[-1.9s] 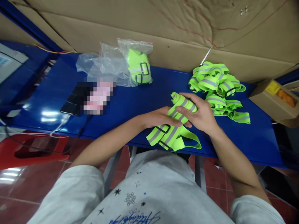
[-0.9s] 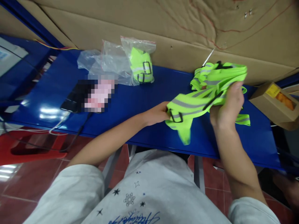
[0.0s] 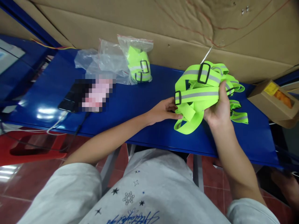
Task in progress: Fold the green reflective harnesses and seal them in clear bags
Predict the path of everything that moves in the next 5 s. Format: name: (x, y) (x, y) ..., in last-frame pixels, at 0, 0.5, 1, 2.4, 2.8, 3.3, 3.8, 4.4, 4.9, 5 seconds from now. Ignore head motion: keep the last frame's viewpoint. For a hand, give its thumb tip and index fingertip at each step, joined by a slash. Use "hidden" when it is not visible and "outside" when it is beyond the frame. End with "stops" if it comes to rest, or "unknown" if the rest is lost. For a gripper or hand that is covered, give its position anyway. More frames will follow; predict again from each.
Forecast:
green reflective harness: (198, 95) (196, 93) (213, 97) (181, 120) (179, 117) (184, 114) (187, 109) (183, 111) (180, 108) (181, 108)
left hand: (185, 118)/(185, 103) (186, 119)/(177, 119) (169, 97)/(172, 83) (189, 129)/(190, 124) (187, 122)/(188, 117) (189, 134)/(191, 126) (185, 129)/(189, 119) (181, 130)/(185, 122) (180, 128)/(184, 119) (180, 128)/(184, 119)
right hand: (222, 83)/(200, 75) (222, 81)/(201, 78) (223, 89)/(221, 77) (187, 99)/(184, 103) (177, 112)/(179, 96) (183, 106)/(187, 100) (191, 98)/(190, 100) (187, 100)/(186, 97) (174, 121)/(179, 93) (175, 117)/(179, 93)

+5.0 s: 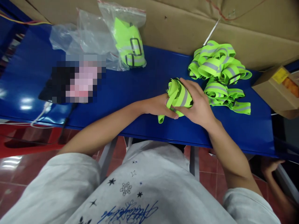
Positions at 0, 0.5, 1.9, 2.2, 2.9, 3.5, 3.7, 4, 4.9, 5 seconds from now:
green reflective harness: (178, 97) (183, 97) (188, 85) (189, 83) (201, 75) (185, 90) (181, 94) (182, 100) (181, 103) (180, 103)
clear zip bag: (94, 35) (94, 35) (95, 36) (79, 16) (148, 95) (144, 88) (143, 88) (148, 92) (152, 97) (151, 96)
right hand: (172, 108)/(177, 79) (182, 94)/(183, 85) (189, 87)/(191, 84) (193, 85)/(192, 82) (201, 76)/(209, 72) (181, 93)/(190, 82) (179, 99)/(186, 87) (180, 104)/(183, 94) (178, 95)/(183, 91) (177, 94)/(182, 92)

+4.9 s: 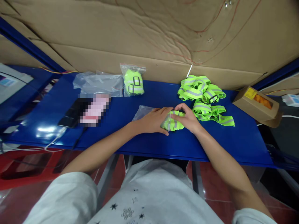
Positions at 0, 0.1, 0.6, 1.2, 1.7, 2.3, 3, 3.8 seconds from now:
green reflective harness: (174, 121) (173, 120) (171, 117) (171, 114) (170, 115) (167, 118) (161, 122) (163, 115)
clear zip bag: (149, 118) (149, 117) (149, 116) (149, 116) (146, 114) (144, 114) (137, 114) (143, 108)
left hand: (168, 134)/(173, 110) (168, 134)/(172, 109) (168, 134)/(173, 104) (169, 123)/(168, 99) (169, 129)/(169, 99) (167, 132)/(169, 107) (157, 132)/(166, 107) (162, 131)/(164, 101)
right hand: (170, 115)/(175, 111) (169, 114)/(174, 111) (171, 113)/(172, 107) (167, 124)/(168, 105) (167, 121)/(168, 107) (167, 128)/(165, 114) (167, 129)/(156, 118) (165, 124)/(164, 110)

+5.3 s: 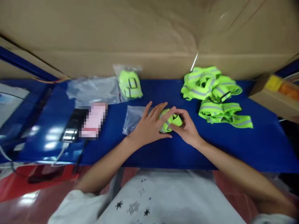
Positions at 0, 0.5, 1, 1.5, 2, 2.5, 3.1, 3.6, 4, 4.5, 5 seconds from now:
green reflective harness: (170, 121) (171, 120) (168, 127) (166, 126) (148, 136) (157, 140) (163, 158) (174, 150) (186, 149) (183, 146) (182, 144)
clear zip bag: (141, 121) (140, 120) (137, 127) (135, 125) (136, 135) (154, 141) (161, 159) (174, 151) (186, 150) (184, 147) (182, 145)
left hand: (172, 134)/(175, 106) (168, 131)/(174, 109) (167, 134)/(172, 120) (166, 134)/(172, 120) (167, 130)/(176, 114) (173, 137)/(173, 121) (171, 147)/(175, 134) (172, 133)/(174, 116) (178, 126)/(171, 128) (175, 122)/(174, 118) (174, 125)/(164, 124)
right hand: (169, 123)/(174, 112) (169, 125)/(173, 113) (166, 131)/(170, 118) (163, 132)/(166, 120) (156, 136)/(152, 131) (172, 144)/(166, 121) (171, 152)/(166, 134) (182, 134)/(182, 130) (195, 131)/(191, 129) (190, 127)/(191, 121) (193, 129)/(195, 130)

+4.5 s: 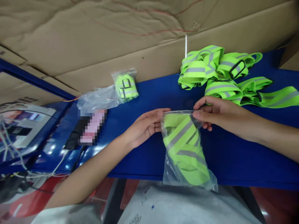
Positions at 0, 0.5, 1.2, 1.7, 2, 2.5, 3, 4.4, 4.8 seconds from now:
green reflective harness: (185, 148) (181, 143) (176, 158) (165, 158) (166, 153) (173, 154) (178, 153) (175, 159) (172, 164)
clear zip bag: (186, 149) (182, 145) (177, 158) (165, 155) (165, 152) (171, 153) (176, 152) (174, 158) (170, 162)
left hand: (167, 112)/(170, 111) (163, 115)/(155, 119) (172, 128)/(174, 123) (163, 120)/(174, 119) (166, 118)/(172, 120) (172, 121)/(177, 119) (165, 113)/(173, 120) (171, 126)/(170, 125) (173, 130)/(172, 125)
right hand: (189, 116)/(194, 112) (192, 116)/(200, 122) (186, 134)/(189, 129) (171, 133)/(181, 129) (174, 127)/(181, 125) (169, 128)/(184, 124) (176, 127)/(182, 124) (175, 131)/(186, 128) (171, 135)/(185, 129)

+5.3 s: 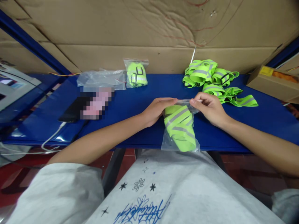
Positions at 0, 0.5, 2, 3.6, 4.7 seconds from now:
green reflective harness: (180, 127) (184, 131) (183, 121) (157, 80) (157, 80)
clear zip bag: (180, 126) (184, 129) (184, 120) (157, 81) (157, 81)
green reflective harness: (226, 95) (226, 95) (226, 95) (226, 95) (195, 102)
left hand: (182, 101)/(182, 102) (183, 105)/(185, 105) (174, 88)/(185, 96) (123, 79)/(117, 79) (187, 106)/(176, 75)
right hand: (189, 101)/(197, 108) (186, 108)/(191, 110) (191, 96)/(192, 101) (193, 100)/(188, 85) (201, 86)/(196, 88)

